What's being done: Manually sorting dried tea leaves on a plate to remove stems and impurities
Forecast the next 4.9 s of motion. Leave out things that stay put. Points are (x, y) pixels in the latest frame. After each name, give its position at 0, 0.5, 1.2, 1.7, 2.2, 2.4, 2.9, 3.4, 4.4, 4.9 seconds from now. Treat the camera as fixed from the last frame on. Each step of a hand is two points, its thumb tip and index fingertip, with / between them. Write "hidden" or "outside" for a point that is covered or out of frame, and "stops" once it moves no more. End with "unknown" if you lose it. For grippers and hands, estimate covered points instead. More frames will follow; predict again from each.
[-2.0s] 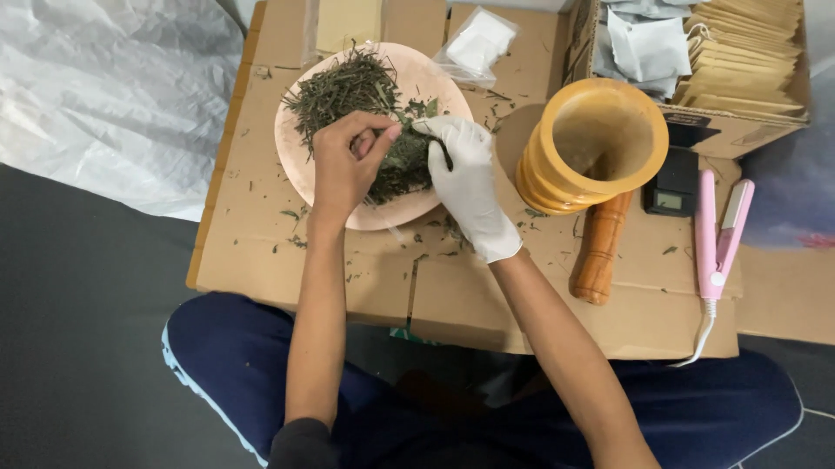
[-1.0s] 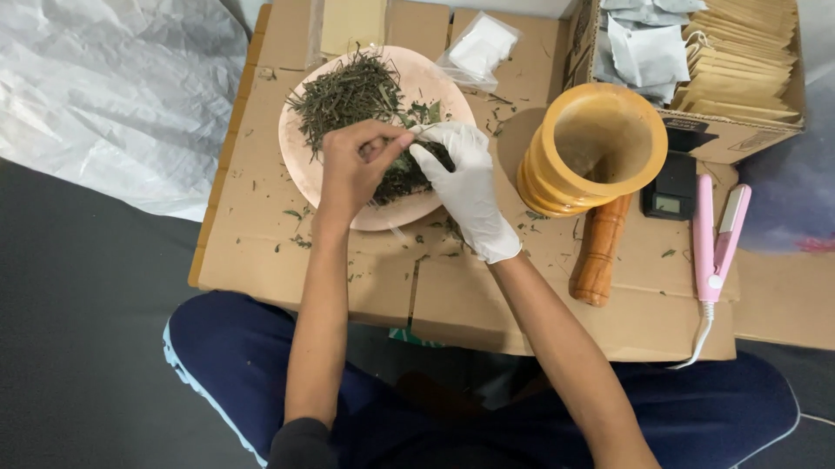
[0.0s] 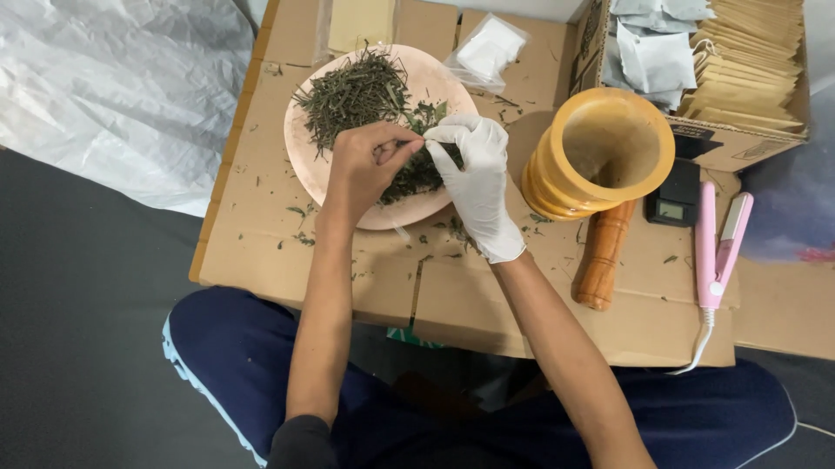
thin dried tea stem: (424, 138) (392, 120) (320, 91) hidden hidden hidden hidden hidden hidden hidden
thin dried tea stem: hidden hidden hidden (425, 148) (424, 145) (422, 142) (416, 137) (419, 137) (386, 115) (316, 99)
left hand: (416, 142)/(421, 137) (388, 120)/(391, 126) (320, 97)/(320, 87) (421, 160)/(422, 146) (418, 160)/(418, 147) (414, 154)/(415, 148) (407, 146)/(408, 140) (411, 143)/(415, 140) (381, 116)/(388, 114) (310, 105)/(312, 98)
right hand: (428, 139)/(428, 130) (440, 133)/(436, 128) (442, 147)/(434, 121) (425, 161)/(421, 134) (426, 150)/(423, 121) (427, 145)/(424, 119) (433, 140)/(432, 115) (430, 143)/(427, 118) (425, 143)/(422, 142) (452, 145)/(430, 122)

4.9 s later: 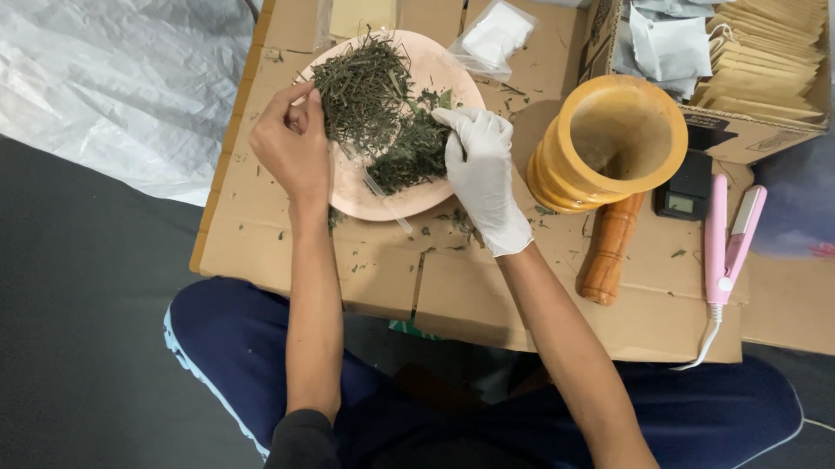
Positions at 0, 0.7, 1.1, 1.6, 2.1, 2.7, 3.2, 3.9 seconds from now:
thin dried tea stem: hidden (428, 135) (427, 135) (423, 128) (424, 130) (426, 130) (384, 101) (377, 102)
left hand: (311, 92)/(313, 85) (424, 146)/(426, 131) (422, 142)/(424, 137) (414, 127)/(416, 129) (417, 126)/(418, 127) (422, 129)/(423, 131) (384, 105)/(388, 108) (373, 102)/(380, 107)
right hand: (457, 135)/(435, 111) (437, 146)/(435, 136) (431, 142)/(432, 136) (434, 138)/(433, 130) (429, 135)/(432, 136) (423, 137)/(426, 134) (420, 129)/(429, 128) (435, 130)/(435, 128)

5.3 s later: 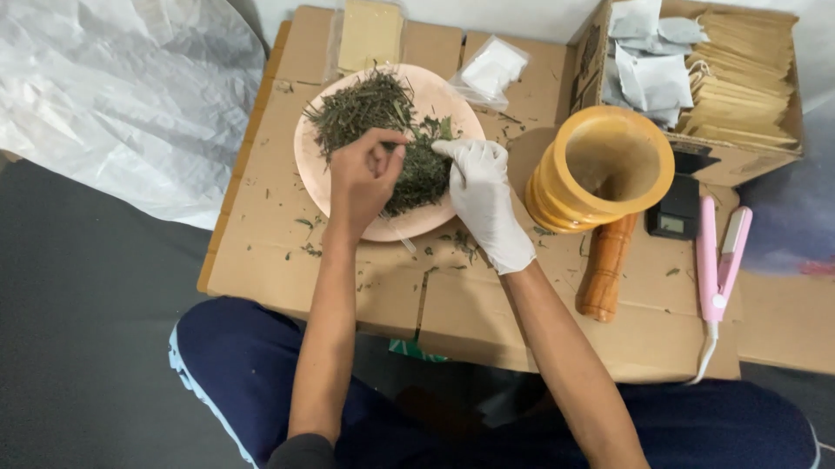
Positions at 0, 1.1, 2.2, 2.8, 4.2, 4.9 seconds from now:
left hand: (402, 150)/(405, 146) (428, 164)/(427, 159) (423, 158)/(424, 155) (421, 153)/(420, 152) (428, 154)/(428, 155) (427, 153)/(428, 147)
right hand: (450, 158)/(433, 150) (454, 163)/(441, 138) (448, 148)/(445, 128) (457, 165)/(442, 152) (431, 159)/(433, 144) (432, 157)/(441, 141)

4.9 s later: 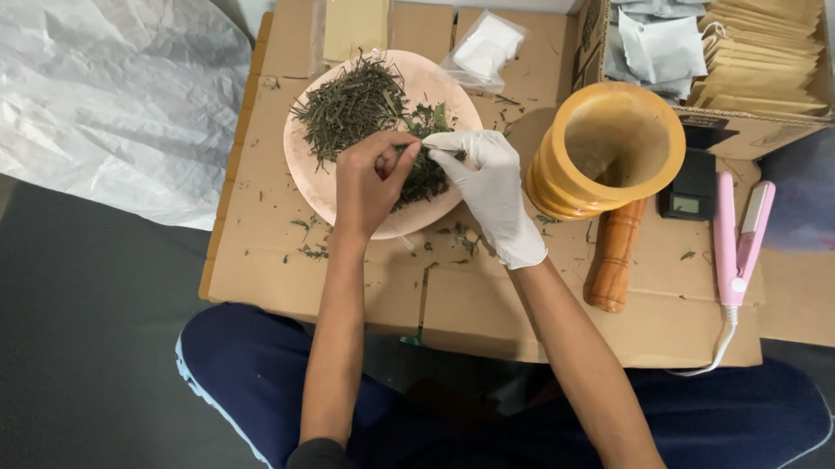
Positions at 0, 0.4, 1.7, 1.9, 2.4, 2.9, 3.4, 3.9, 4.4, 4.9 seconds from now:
dried tea sprig: (421, 143) (400, 129) hidden hidden hidden hidden hidden hidden hidden hidden
left hand: (417, 146)/(418, 140) (392, 131)/(392, 132) (408, 120)/(400, 113) (424, 132)/(416, 122) (430, 143)/(422, 143) (423, 141)/(417, 142) (429, 142)/(424, 143) (429, 142)/(426, 142) (322, 97)/(318, 99) (330, 100)/(319, 85)
right hand: (422, 150)/(431, 133) (443, 134)/(441, 122) (453, 157)/(446, 148) (456, 141)/(448, 140) (432, 136)/(441, 135) (431, 137)/(439, 130) (424, 134)/(432, 127) (434, 141)/(440, 129) (436, 158)/(438, 140) (448, 144)/(445, 140)

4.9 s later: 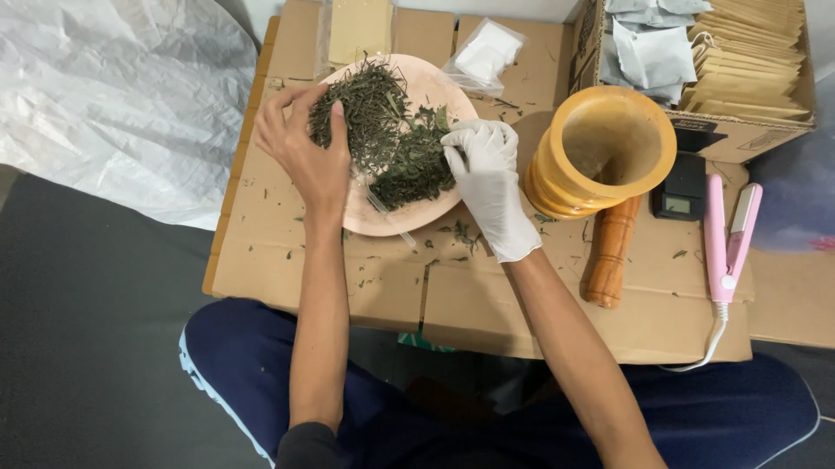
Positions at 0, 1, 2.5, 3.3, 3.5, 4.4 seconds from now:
left hand: (337, 101)/(327, 86) (361, 107)/(358, 108) (431, 147)/(428, 145) (403, 125)/(404, 131) (402, 126)/(404, 130) (415, 137)/(414, 142)
right hand: (449, 146)/(447, 142) (449, 130)/(457, 124) (424, 145)/(434, 135) (428, 171)/(427, 148) (430, 170)/(433, 156) (434, 153)/(436, 144)

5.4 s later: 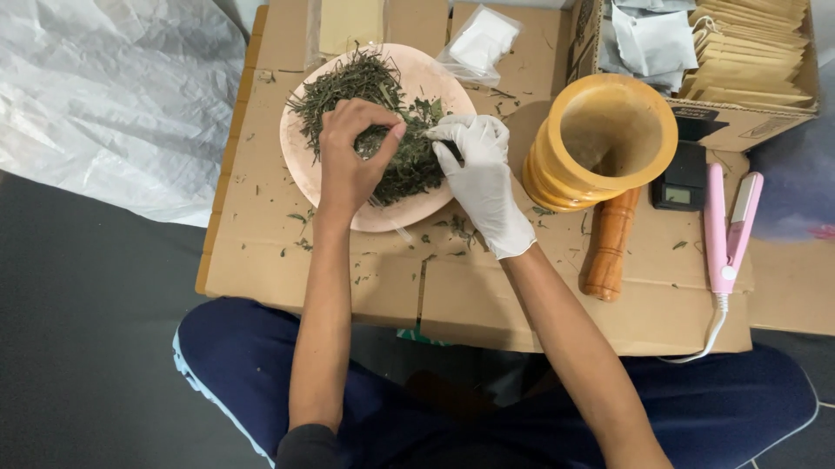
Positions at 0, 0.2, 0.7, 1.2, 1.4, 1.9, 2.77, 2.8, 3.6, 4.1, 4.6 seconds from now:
dried tea sprig: (417, 130) (418, 129) (421, 129) (427, 139) (421, 136) (422, 134) (316, 99) (316, 99) hidden hidden hidden
left hand: (403, 123)/(403, 124) (410, 130)/(411, 131) (414, 132)/(418, 127) (423, 143)/(424, 140) (416, 141)/(416, 140) (419, 138)/(416, 137) (310, 101)/(310, 106) (310, 102)/(310, 106) (390, 114)/(390, 120) (397, 121)/(397, 124) (414, 142)/(414, 140)
right hand: (429, 145)/(429, 134) (425, 145)/(425, 124) (427, 140)/(427, 135) (427, 138)/(428, 136) (440, 125)/(441, 123) (426, 137)/(429, 135) (418, 164)/(414, 138) (417, 162)/(413, 139) (435, 154)/(425, 131) (433, 144)/(430, 140) (430, 138)/(428, 133)

